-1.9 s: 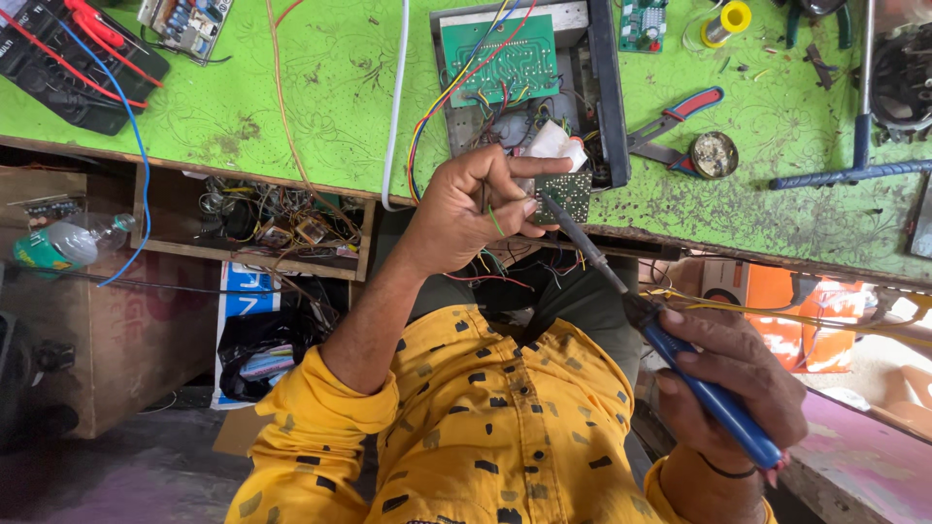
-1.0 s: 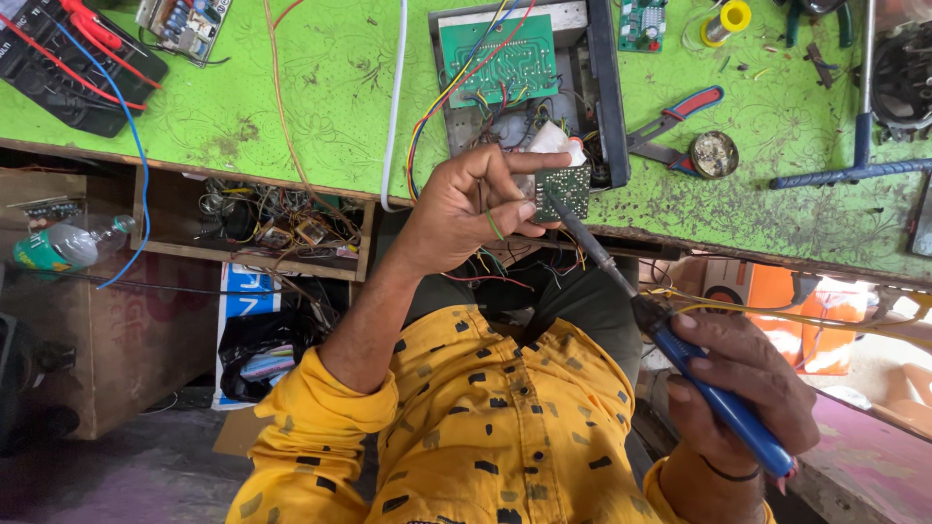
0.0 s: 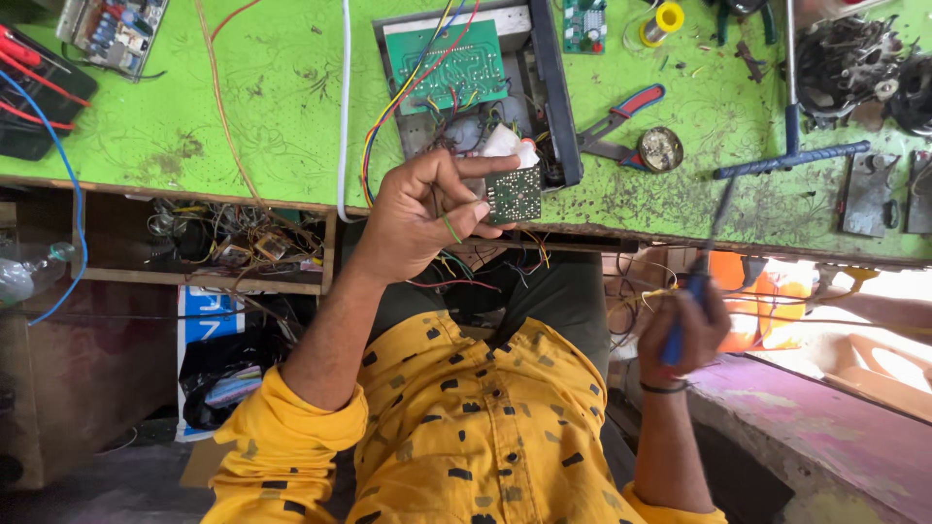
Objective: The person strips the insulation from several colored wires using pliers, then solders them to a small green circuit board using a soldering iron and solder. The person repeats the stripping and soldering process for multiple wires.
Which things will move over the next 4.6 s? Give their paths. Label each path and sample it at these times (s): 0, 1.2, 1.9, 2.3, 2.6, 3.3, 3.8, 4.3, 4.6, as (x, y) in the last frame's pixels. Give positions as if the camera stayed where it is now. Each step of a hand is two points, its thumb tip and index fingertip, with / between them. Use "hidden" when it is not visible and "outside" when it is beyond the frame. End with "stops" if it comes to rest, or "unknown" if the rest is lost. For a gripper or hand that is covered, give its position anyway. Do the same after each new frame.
blue-handled soldering iron: (696, 288) (716, 4) (686, 186) (682, 183) (720, 193) (765, 315) (750, 294) stops
yellow solder spool: (661, 23) (656, 22) (619, 193) (618, 191) (625, 190) stops
right hand: (679, 297)/(690, 289) (650, 55)/(664, 8) (612, 202)/(631, 188) (630, 214)/(626, 179) (671, 229)/(671, 196) (803, 336)/(808, 328) (785, 311)/(792, 307) stops

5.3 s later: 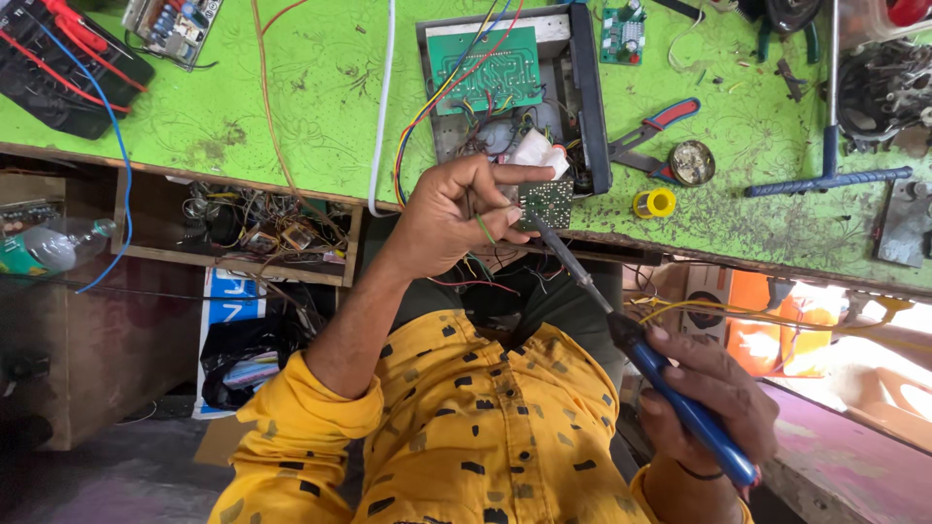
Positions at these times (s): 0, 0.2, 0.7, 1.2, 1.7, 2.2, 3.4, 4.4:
blue-handled soldering iron: (641, 351) (637, 342) (633, 336) (637, 340) (632, 336) (638, 335) (641, 338) (664, 338)
right hand: (650, 391)/(683, 368) (637, 377)/(674, 354) (637, 374)/(669, 352) (642, 377)/(675, 352) (637, 376)/(671, 351) (642, 377)/(674, 350) (649, 385)/(682, 358) (676, 392)/(710, 365)

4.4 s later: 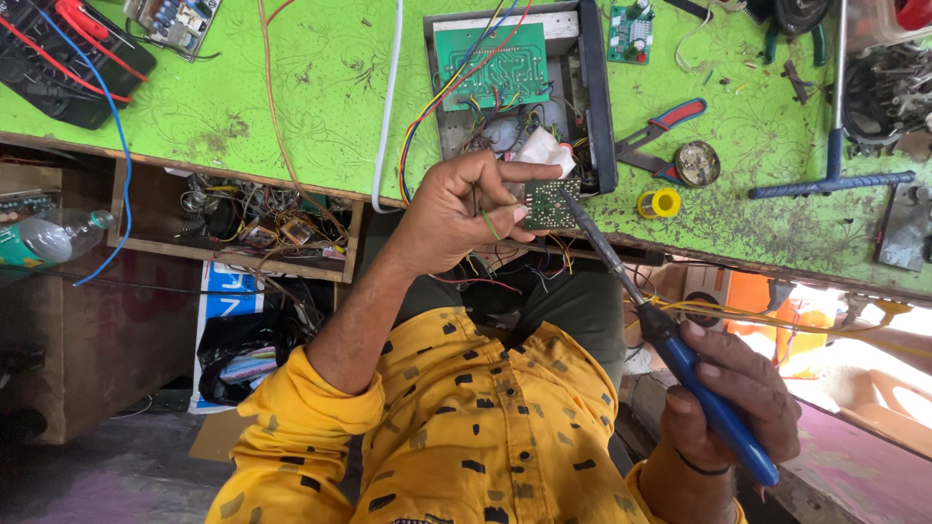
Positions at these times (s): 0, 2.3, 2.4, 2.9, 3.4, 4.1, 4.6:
small dark green circuit board: (552, 204) (545, 186) (544, 186) (545, 187) (549, 187) hidden hidden
white wrapped component: (543, 150) (541, 139) (540, 140) (542, 141) (542, 141) (528, 163) (528, 163)
thin green wire: (491, 224) (477, 211) (476, 210) (478, 210) (484, 212) (469, 233) (458, 248)
left hand: (521, 208)/(495, 206) (515, 191)/(494, 189) (516, 192)/(495, 190) (515, 193)/(493, 191) (516, 193)/(497, 192) (522, 245)/(523, 117) (563, 379)/(623, 339)

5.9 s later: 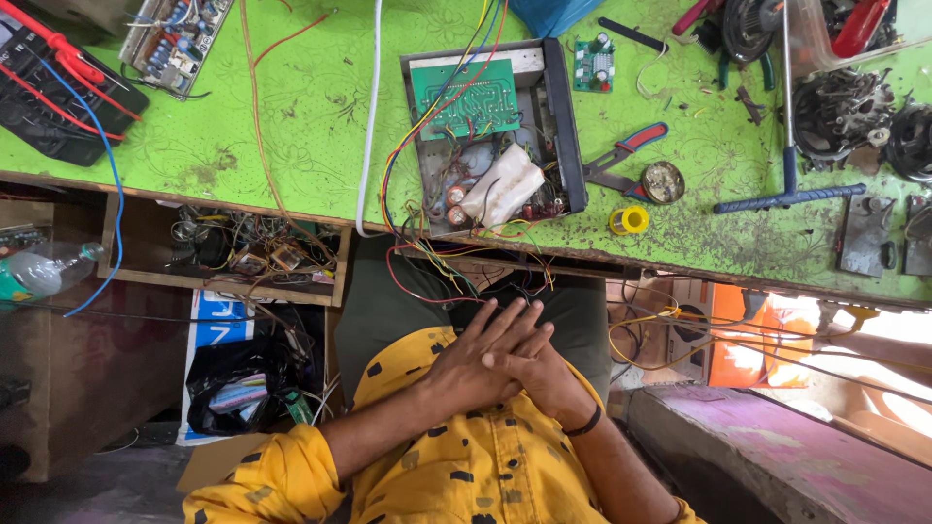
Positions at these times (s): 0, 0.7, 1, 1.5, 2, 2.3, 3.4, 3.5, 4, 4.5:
left hand: (523, 378)/(546, 326) (513, 380)/(547, 320) (520, 383)/(554, 327) (514, 369)/(537, 309) (507, 385)/(530, 312) (502, 375)/(536, 316) (461, 316)/(478, 279) (449, 294)/(438, 235) (514, 234)/(511, 176) (456, 200)/(458, 191)
right hand: (491, 356)/(490, 332) (497, 371)/(493, 357) (497, 372)/(488, 356) (491, 361)/(489, 359) (484, 367)/(482, 359) (485, 373)/(485, 363) (630, 230)/(635, 229) (632, 224)/(637, 222) (618, 248)/(627, 234) (547, 193)/(547, 171)

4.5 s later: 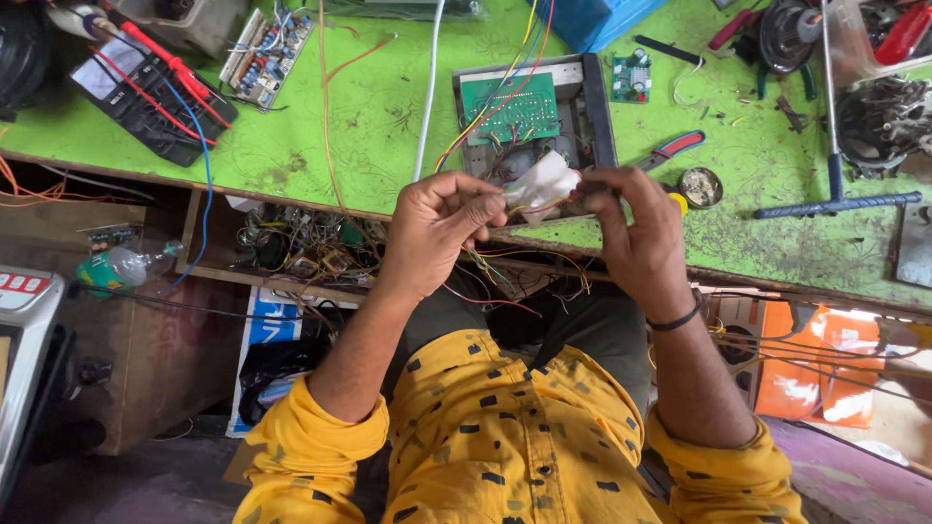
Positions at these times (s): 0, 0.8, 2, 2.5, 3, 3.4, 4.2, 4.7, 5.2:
red and blue handled pliers: (658, 156) (658, 156) (658, 156) (658, 156) (668, 158) (665, 138) (727, 75) (867, 62) (672, 237)
round flux tin: (700, 186) (700, 186) (700, 186) (700, 186) (727, 150) (729, 137) (719, 129) (711, 122) (711, 122)
thin green wire: (488, 269) hidden (536, 228) (537, 226) (530, 221) (523, 212) (503, 204) (496, 199) (519, 234)
left hand: (498, 202)/(501, 195) (534, 206)/(523, 195) (538, 236)/(538, 217) (538, 239)/(538, 222) (531, 236)/(530, 211) (514, 224)/(523, 197) (500, 216)/(500, 202) (490, 201)/(496, 184) (516, 223)/(524, 217)
right hand: (585, 198)/(585, 177) (579, 198)/(580, 183) (556, 238)/(563, 218) (595, 237)/(603, 228) (698, 198)/(705, 167) (672, 161)/(676, 157) (752, 52)/(745, 62) (883, 72)/(873, 67) (669, 235)/(673, 216)

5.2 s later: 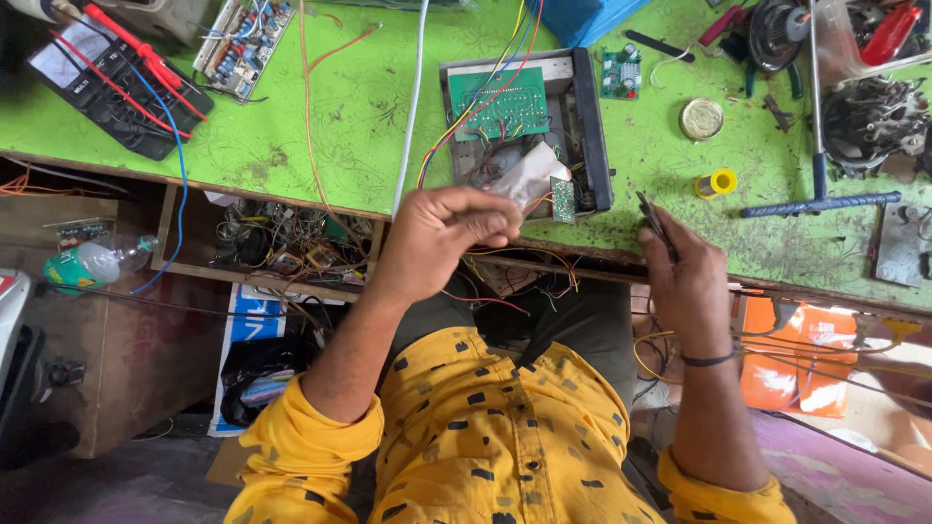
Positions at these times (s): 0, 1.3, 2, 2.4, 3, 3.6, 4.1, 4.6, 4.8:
red and blue handled pliers: (660, 233) (559, 298) (551, 297) (543, 299) (537, 300) (539, 295) (532, 296) (555, 307) (549, 319)
thin green wire: (508, 230) (543, 259) (530, 257) (524, 260) (521, 260) (504, 262) (502, 262) (493, 258) (495, 254)
left hand: (505, 219)/(514, 213) (538, 263)/(536, 239) (539, 259)/(530, 248) (536, 270)/(529, 257) (534, 268)/(526, 255) (529, 267)/(520, 255) (525, 271)/(515, 259) (514, 265)/(502, 259) (516, 258)/(506, 253)
right hand: (656, 231)/(661, 212) (537, 337)/(537, 292) (534, 343)/(527, 284) (533, 338)/(519, 298) (533, 341)/(518, 308) (528, 338)/(540, 324) (515, 337)/(513, 306) (538, 321)/(533, 312) (531, 318)/(513, 314)

